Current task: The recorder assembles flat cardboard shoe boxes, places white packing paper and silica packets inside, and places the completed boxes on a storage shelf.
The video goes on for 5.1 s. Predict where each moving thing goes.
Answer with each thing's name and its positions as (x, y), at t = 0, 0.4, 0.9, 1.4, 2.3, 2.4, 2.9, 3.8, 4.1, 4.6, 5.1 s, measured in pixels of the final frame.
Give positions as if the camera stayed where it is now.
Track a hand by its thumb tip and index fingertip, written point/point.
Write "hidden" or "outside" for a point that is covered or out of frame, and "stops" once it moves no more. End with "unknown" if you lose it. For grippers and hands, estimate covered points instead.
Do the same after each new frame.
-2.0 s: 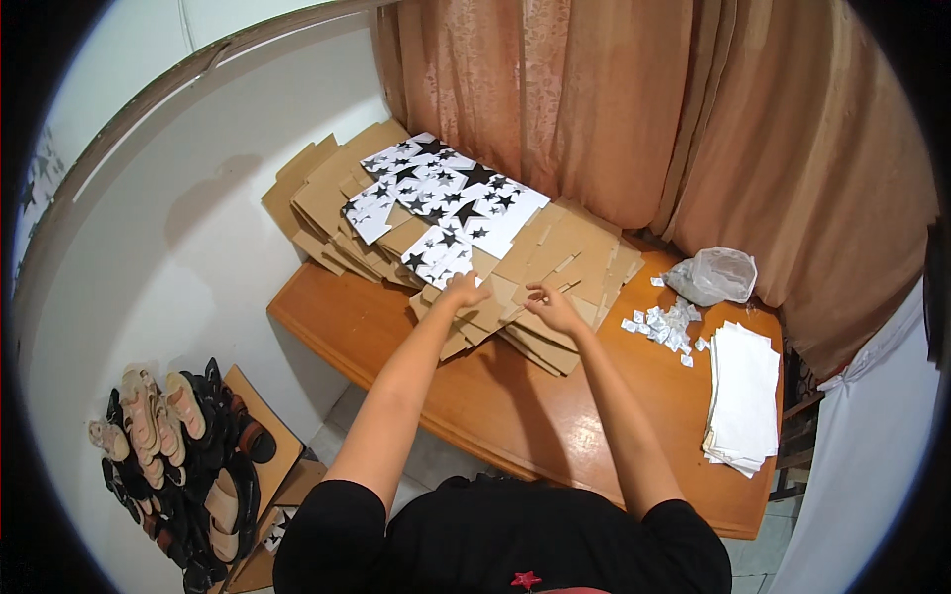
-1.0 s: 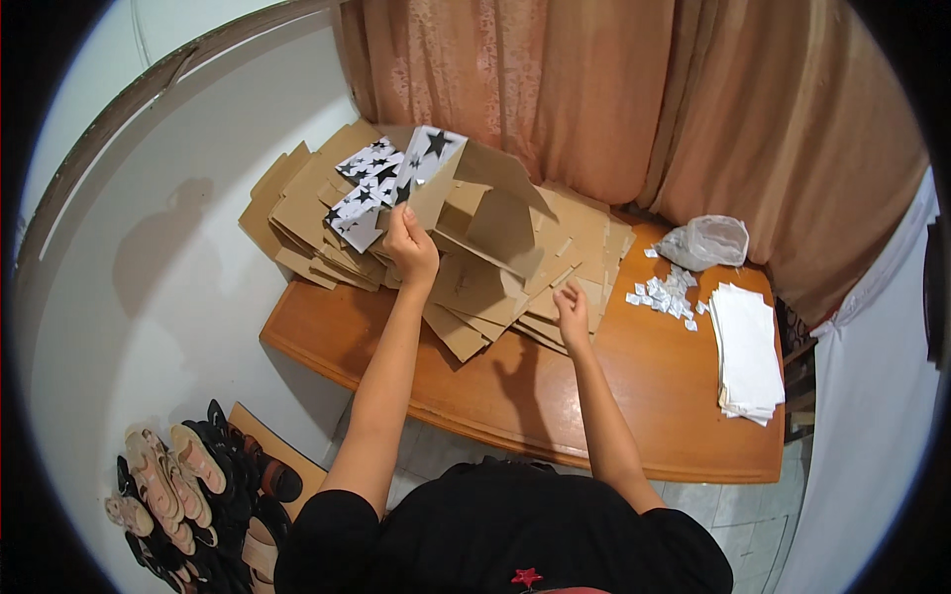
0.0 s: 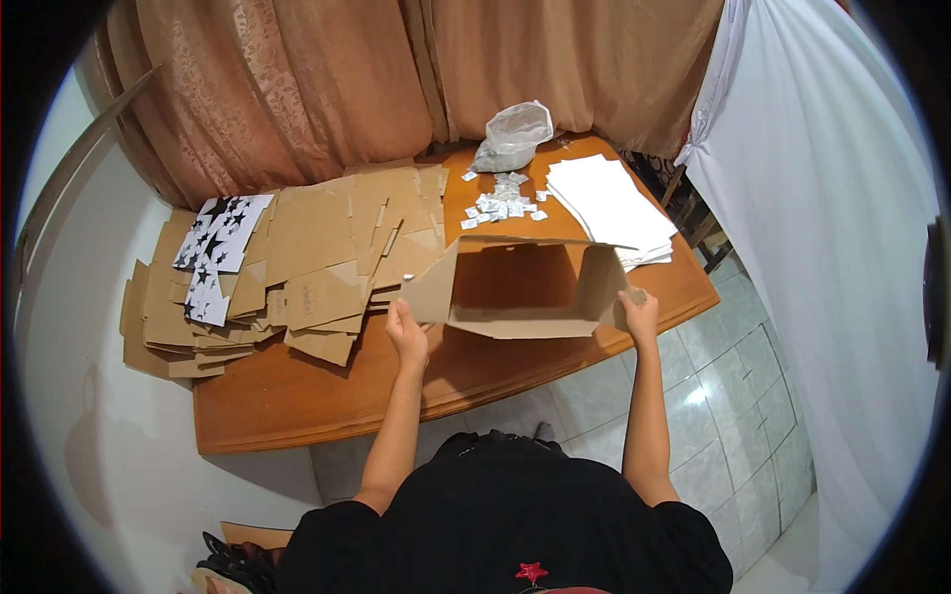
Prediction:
left hand: (398, 298)/(413, 299) (403, 320)/(415, 310) (457, 324)/(453, 323) (462, 315)/(459, 322) (509, 348)/(453, 302) (510, 348)/(451, 301) (548, 338)/(516, 287) (550, 343)/(518, 301) (548, 341)/(514, 298) (468, 301)/(430, 293) (519, 324)/(506, 311)
right hand: (622, 291)/(624, 287) (622, 274)/(621, 265) (612, 273)/(613, 268) (609, 276)/(612, 272) (592, 269)/(589, 242) (592, 275)/(587, 252) (591, 294)/(590, 265) (567, 288)/(571, 252) (566, 295)/(567, 255) (554, 292)/(567, 246) (552, 292)/(562, 251)

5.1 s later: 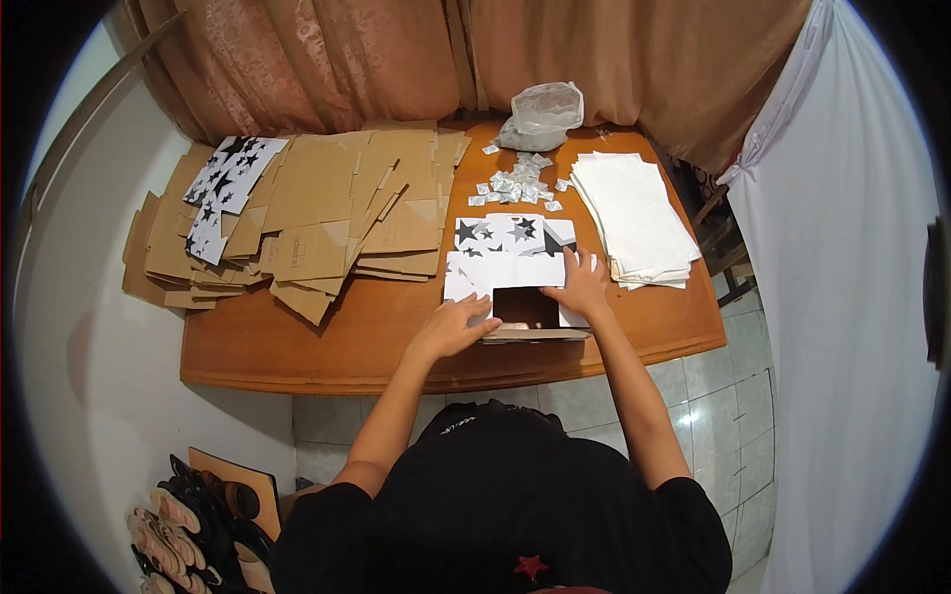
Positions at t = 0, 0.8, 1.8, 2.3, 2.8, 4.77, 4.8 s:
star-patterned cardboard shoe box: (514, 290) (520, 291) (519, 288) (521, 289) (532, 277) (537, 233) (543, 232)
left hand: (495, 323)/(488, 304) (493, 322)/(492, 303) (482, 297)/(453, 265) (510, 280)/(490, 243) (463, 288)/(449, 287) (462, 285)/(458, 281) (464, 286)/(458, 282)
right hand: (545, 293)/(568, 250) (573, 258)/(581, 243) (557, 297)/(584, 256) (569, 287)/(599, 265) (591, 284)/(608, 275) (584, 249)/(576, 253) (585, 248)/(578, 251)

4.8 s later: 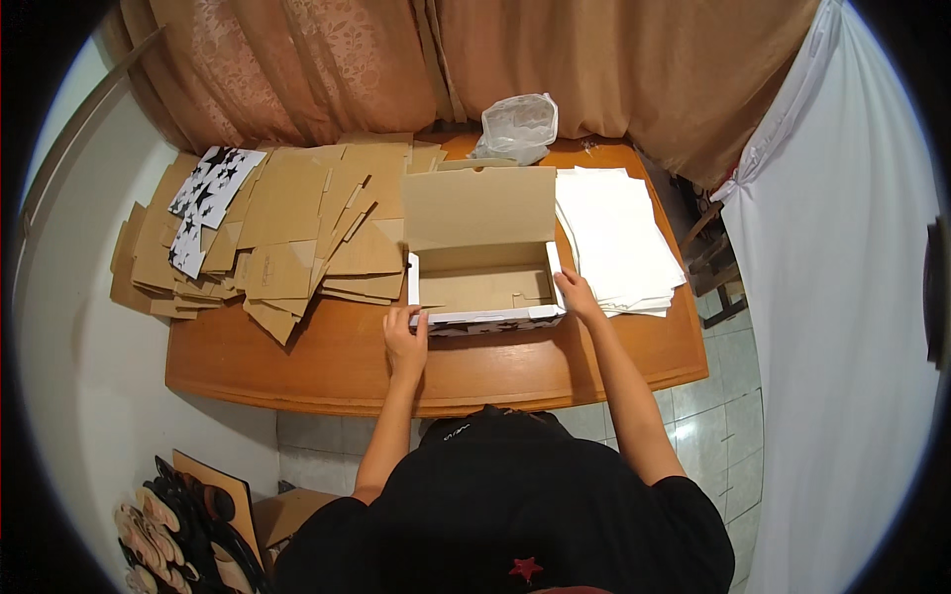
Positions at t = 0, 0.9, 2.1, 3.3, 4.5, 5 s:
star-patterned cardboard shoe box: (484, 270) (503, 270) (469, 285) (469, 285) (477, 268) (480, 263)
white packing paper sheet: (618, 236) (614, 236) (513, 257) (487, 265) (485, 278) (483, 282)
left hand: (421, 314)/(416, 310) (524, 263)/(513, 229) (464, 268)/(455, 258) (506, 328)/(502, 316) (421, 264)/(407, 247) (468, 256)/(458, 237)
right hand: (554, 272)/(549, 273) (592, 299)/(595, 292) (468, 325)/(471, 320) (498, 265)/(494, 232) (518, 261)/(536, 236) (516, 273)/(535, 247)

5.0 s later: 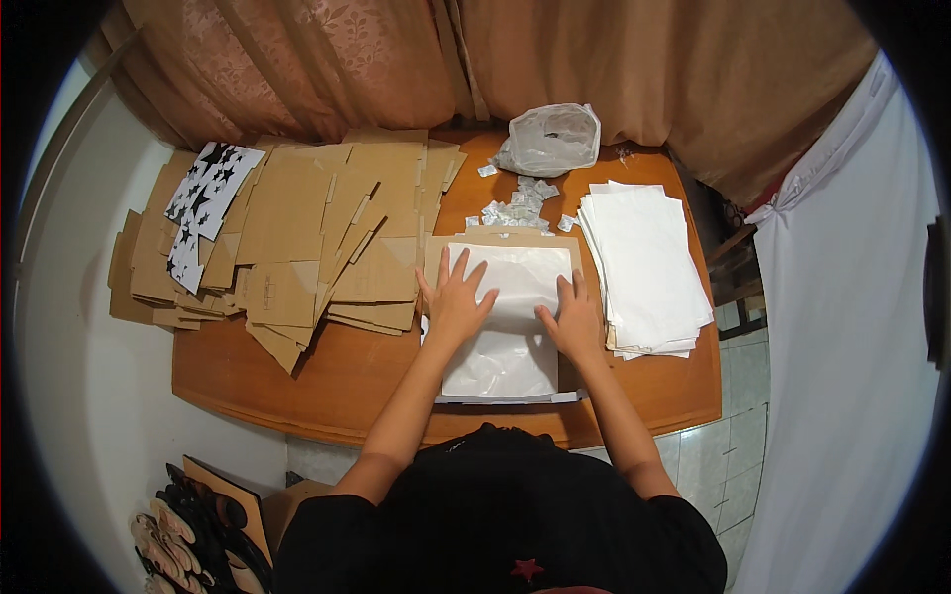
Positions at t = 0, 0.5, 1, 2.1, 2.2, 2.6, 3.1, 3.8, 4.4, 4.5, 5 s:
star-patterned cardboard shoe box: (505, 322) (503, 319) (499, 327) (506, 330) (504, 328) (506, 327) (506, 327) (506, 327) (507, 317) (507, 315) (530, 306)
white packing paper sheet: (505, 318) (502, 315) (508, 323) (506, 327) (505, 327) (510, 321) (511, 314) (499, 353) (505, 361) (505, 360) (523, 343)
small silica gel packet: hidden hidden hidden (528, 311) (520, 342) (520, 342) (520, 342) hidden hidden hidden hidden
left hand: (491, 290)/(480, 266) (514, 321)/(510, 264) (511, 337)/(514, 276) (479, 291)/(451, 260) (478, 291)/(452, 261) (478, 268)/(456, 246) (472, 284)/(443, 255) (428, 344)/(441, 329) (502, 410)/(503, 390) (499, 406)/(500, 392) (480, 363)/(469, 344)
right hand: (542, 309)/(565, 279) (542, 270)/(561, 234) (530, 236)/(537, 240) (544, 309)/(547, 306) (546, 321)/(547, 313) (567, 286)/(582, 275) (570, 268)/(575, 258) (574, 348)/(567, 351) (584, 296)/(587, 282) (579, 291)/(583, 279) (605, 280)/(621, 261)

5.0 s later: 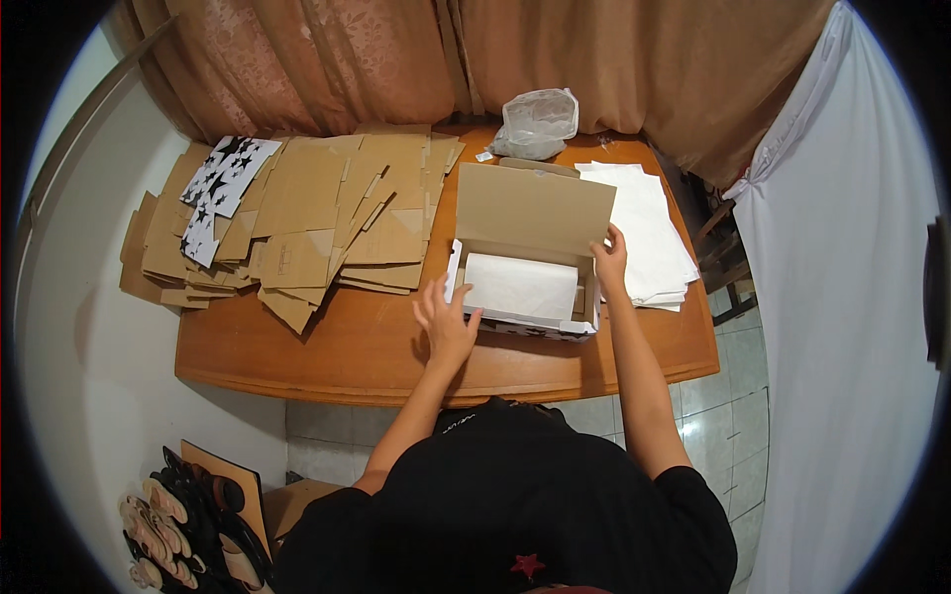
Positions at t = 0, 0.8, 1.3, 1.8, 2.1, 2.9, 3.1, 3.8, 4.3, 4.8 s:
left hand: (483, 313)/(473, 294) (505, 325)/(500, 309) (518, 318)/(517, 305) (524, 305)/(524, 306) (526, 317)/(523, 311) (510, 354)/(518, 328) (510, 354)/(520, 329) (491, 301)/(481, 280) (490, 308)/(494, 293) (496, 306)/(496, 294)
right hand: (593, 240)/(606, 224) (582, 293)/(585, 286) (597, 273)/(621, 255) (590, 279)/(609, 260) (583, 292)/(605, 263) (556, 313)/(568, 291) (551, 314)/(562, 292) (552, 313)/(558, 297) (549, 319)/(548, 303) (528, 318)/(530, 316)

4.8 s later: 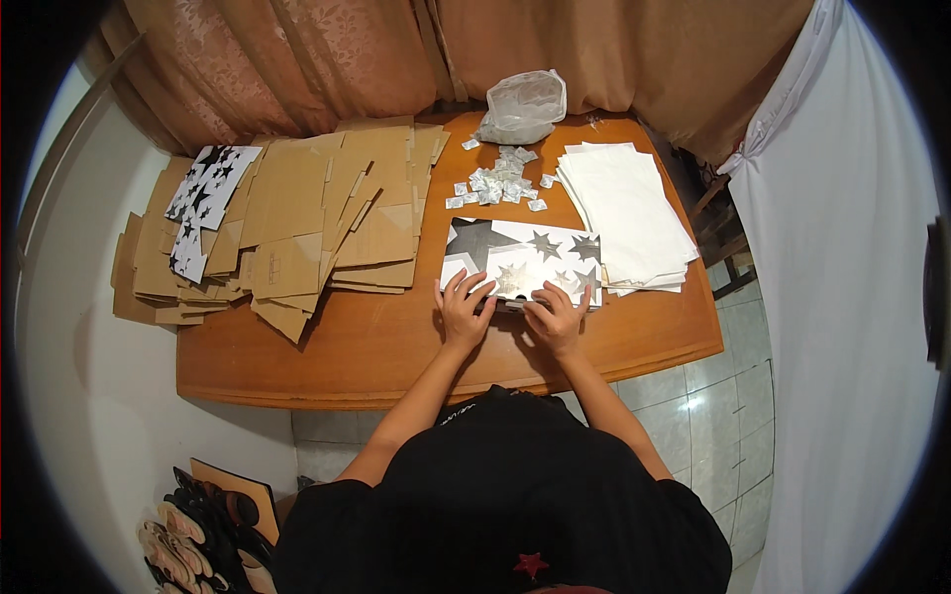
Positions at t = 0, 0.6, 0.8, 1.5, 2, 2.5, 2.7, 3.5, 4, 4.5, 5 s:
star-patterned cardboard shoe box: (523, 264) (520, 264) (520, 264) (522, 263) (519, 266) (490, 308) (477, 320) (138, 503) hidden hidden hidden
left hand: (493, 299)/(492, 286) (508, 302)/(495, 290) (507, 302)/(496, 291) (505, 302)/(495, 290) (500, 298)/(494, 292) (470, 346)/(461, 338) (454, 369)/(459, 356) outside/(189, 580) unknown
right hand: (527, 309)/(529, 308) (529, 310)/(528, 303) (530, 316)/(525, 302) (525, 303)/(526, 296) (563, 256)/(578, 230) (540, 317)/(542, 298) (527, 352)/(515, 317) (251, 517)/(204, 471) unknown

